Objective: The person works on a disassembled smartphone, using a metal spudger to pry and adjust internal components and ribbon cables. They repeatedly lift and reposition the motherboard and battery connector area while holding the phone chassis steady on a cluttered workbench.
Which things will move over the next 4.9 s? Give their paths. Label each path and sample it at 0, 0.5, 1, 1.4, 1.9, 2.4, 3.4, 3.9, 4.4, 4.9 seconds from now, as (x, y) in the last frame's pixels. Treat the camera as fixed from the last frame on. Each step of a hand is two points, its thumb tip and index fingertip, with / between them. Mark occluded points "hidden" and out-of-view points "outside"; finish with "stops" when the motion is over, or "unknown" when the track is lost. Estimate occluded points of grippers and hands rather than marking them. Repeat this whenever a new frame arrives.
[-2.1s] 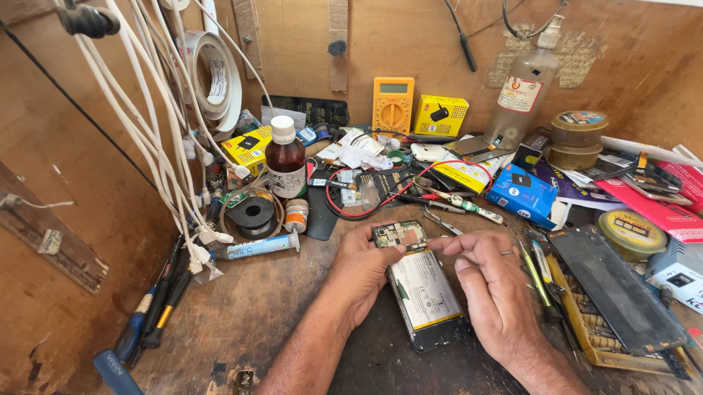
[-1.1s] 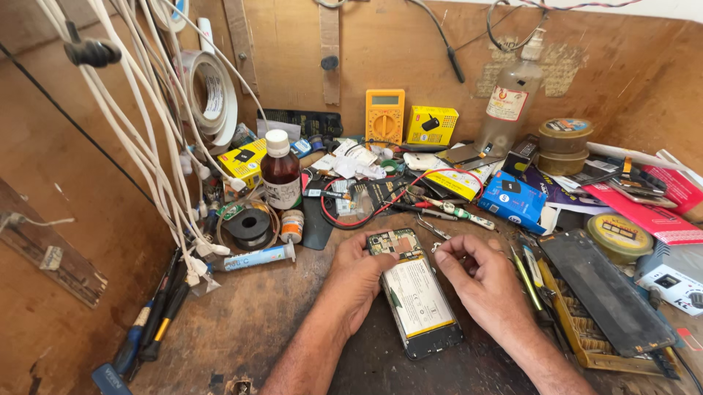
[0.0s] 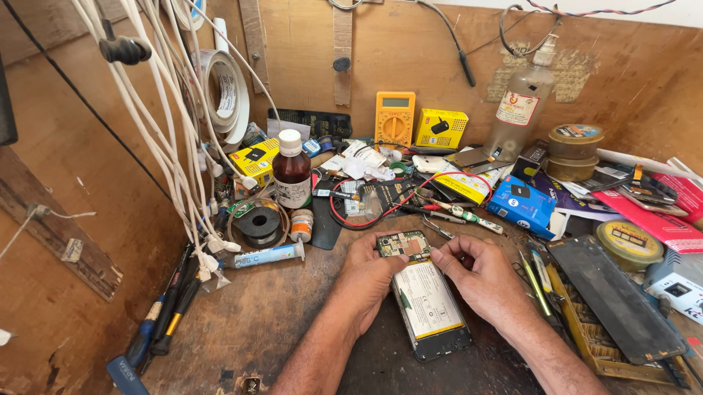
disassembled smartphone: (423, 295) (424, 296) (424, 296) (422, 295) (423, 295) (426, 276) (436, 255) (428, 254) (413, 242) (419, 246)
left hand: (406, 258)/(402, 234) (407, 258)/(403, 233) (406, 261)/(402, 234) (406, 260)/(402, 234) (402, 245)/(403, 230) (365, 214)/(404, 219) (394, 216)/(405, 206) (394, 214)/(406, 205) (398, 215)/(405, 202) (408, 226)/(404, 205)
right hand: (435, 256)/(438, 264) (431, 255)/(436, 257) (429, 248)/(432, 259) (435, 245)/(435, 250) (461, 255)/(461, 245) (418, 316)/(452, 260) (423, 259)/(429, 234) (419, 258)/(420, 233) stops

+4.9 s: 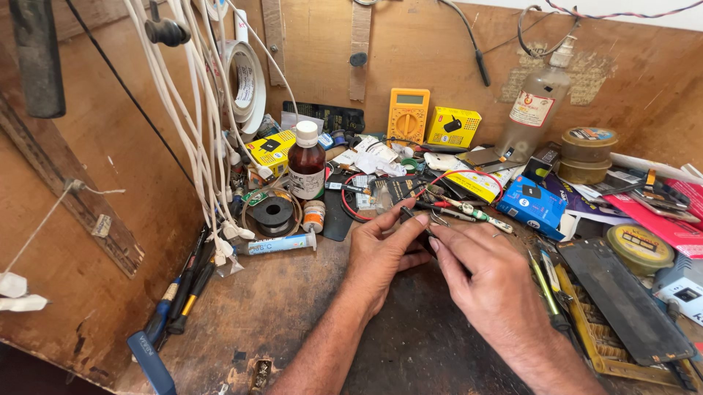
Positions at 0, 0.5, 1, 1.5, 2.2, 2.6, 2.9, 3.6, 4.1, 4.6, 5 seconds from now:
disassembled smartphone: (433, 239) (442, 252) (444, 251) (444, 247) (451, 249) stops
left hand: (422, 219)/(418, 199) (420, 220)/(417, 201) (421, 219)/(417, 201) (420, 217)/(419, 201) (432, 222)/(423, 214) (432, 221)/(424, 214) (430, 221)/(423, 211) (437, 224)/(423, 208) (439, 223)/(426, 209) (439, 224)/(428, 208) (427, 215)/(424, 210)
right hand: (435, 249)/(435, 229) (445, 266)/(444, 236) (450, 263)/(443, 236) (453, 254)/(451, 231) (460, 259)/(466, 224) (464, 261)/(473, 229) (460, 260)/(461, 230) (466, 259)/(467, 229) (468, 260)/(474, 229) stops

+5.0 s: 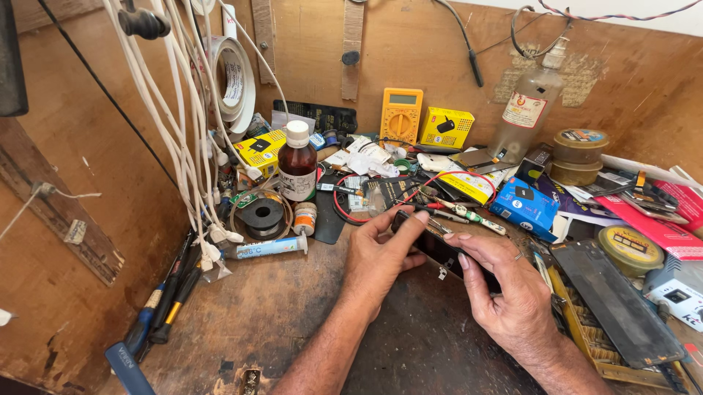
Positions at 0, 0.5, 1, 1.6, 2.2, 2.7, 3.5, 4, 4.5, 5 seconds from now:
right hand: (464, 260)/(467, 236) (458, 264)/(465, 237) (457, 262)/(453, 241) (452, 262)/(445, 232) (463, 238)/(457, 236) (445, 232)/(451, 244) (443, 233)/(452, 248) (442, 234)/(450, 249) (443, 235)/(450, 247) (443, 239)/(446, 242)

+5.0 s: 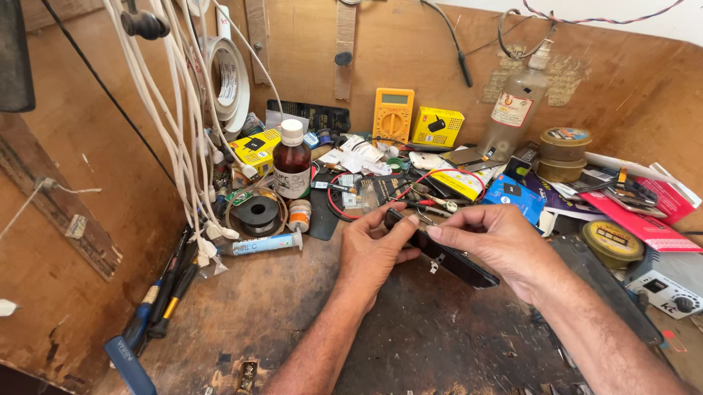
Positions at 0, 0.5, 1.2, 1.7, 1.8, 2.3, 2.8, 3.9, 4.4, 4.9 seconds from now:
disassembled smartphone: (440, 248) (440, 245) (444, 235) (435, 235) (435, 235) (434, 240) (431, 242) (429, 240) (380, 269) (390, 259)
left hand: (413, 218)/(408, 205) (411, 218)/(407, 201) (407, 209)/(414, 187) (438, 244)/(418, 195) (438, 244)/(417, 195) (384, 199)/(411, 188) (378, 199)/(409, 190) (431, 254)/(430, 237) (370, 261)/(377, 238) (400, 289)/(372, 223)
right hand: (435, 233)/(437, 236) (457, 230)/(448, 224) (451, 266)/(447, 229) (448, 269)/(448, 229) (448, 269)/(449, 228) (441, 273)/(446, 229) (437, 276)/(448, 230) (414, 276)/(465, 231) (453, 258)/(454, 251) (453, 262)/(458, 255)

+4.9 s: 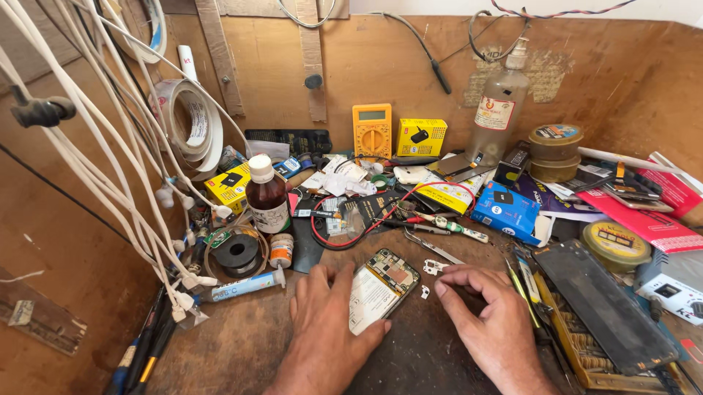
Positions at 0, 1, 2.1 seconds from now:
left hand: (384, 329)/(350, 258) (391, 317)/(356, 243) (393, 312)/(370, 250)
right hand: (441, 290)/(446, 282) (530, 272)/(539, 261) (441, 277)/(453, 275)

